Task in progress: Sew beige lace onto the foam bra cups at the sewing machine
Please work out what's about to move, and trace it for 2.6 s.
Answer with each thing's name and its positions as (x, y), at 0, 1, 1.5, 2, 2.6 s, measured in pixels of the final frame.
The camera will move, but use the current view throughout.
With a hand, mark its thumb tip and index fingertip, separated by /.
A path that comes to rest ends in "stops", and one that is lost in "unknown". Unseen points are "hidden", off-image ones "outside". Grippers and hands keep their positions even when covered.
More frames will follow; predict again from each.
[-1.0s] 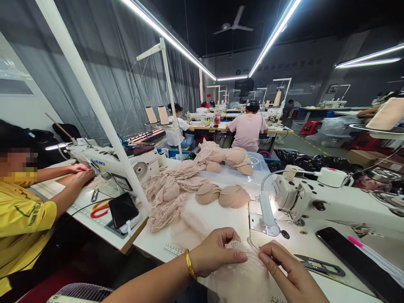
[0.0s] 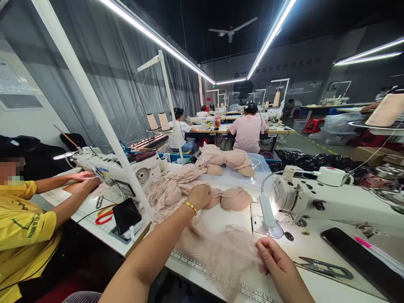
beige lace piece: (230, 255) (242, 252) (253, 240) (241, 223) (252, 230)
beige foam bra cup: (217, 210) (243, 257) (259, 245) (251, 235) (257, 230)
right hand: (257, 240)/(257, 253) (256, 257)/(251, 250) (258, 237)/(257, 236) (264, 249)/(263, 257) (282, 245)/(268, 241)

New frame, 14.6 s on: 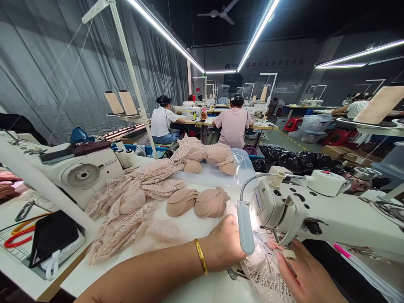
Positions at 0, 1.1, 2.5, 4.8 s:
beige lace piece: (264, 269) (253, 252) (256, 251) (243, 235)
beige foam bra cup: (261, 261) (252, 255) (255, 253) (243, 238)
right hand: (280, 256)/(274, 254) (267, 262)/(254, 248) (274, 258)/(254, 238) (267, 257)/(249, 242)

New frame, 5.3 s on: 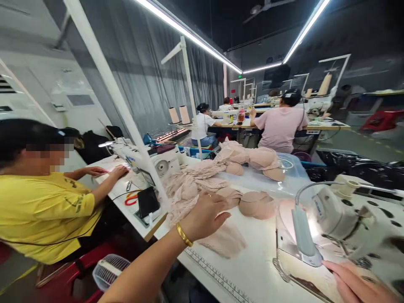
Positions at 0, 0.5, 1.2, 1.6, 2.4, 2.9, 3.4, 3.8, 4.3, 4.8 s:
beige lace piece: (224, 238) (230, 257) (252, 277) (255, 275) (264, 295) (264, 295) outside (255, 231) (262, 230) (263, 230)
beige foam bra cup: (229, 197) (229, 197) (229, 197) (229, 197) (251, 198) (267, 265) (268, 300) (262, 246) (273, 246) (274, 246)
left hand: (230, 217)/(233, 213) (242, 263)/(240, 237) (257, 245)/(247, 244) (258, 248)/(244, 251) (244, 187)/(247, 189) (255, 251)/(258, 245) outside/(280, 288) (274, 272)/(267, 268) (283, 259)/(277, 259) (290, 262)/(280, 261)

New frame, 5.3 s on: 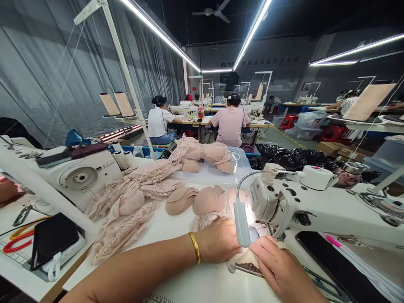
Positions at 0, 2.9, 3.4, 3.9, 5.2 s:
beige lace piece: (221, 231) outside outside outside (259, 269)
beige foam bra cup: (232, 238) outside outside outside (256, 263)
left hand: (241, 249)/(236, 247) (220, 294)/(229, 283) (241, 289)/(242, 284) outside (250, 287)/(244, 289)

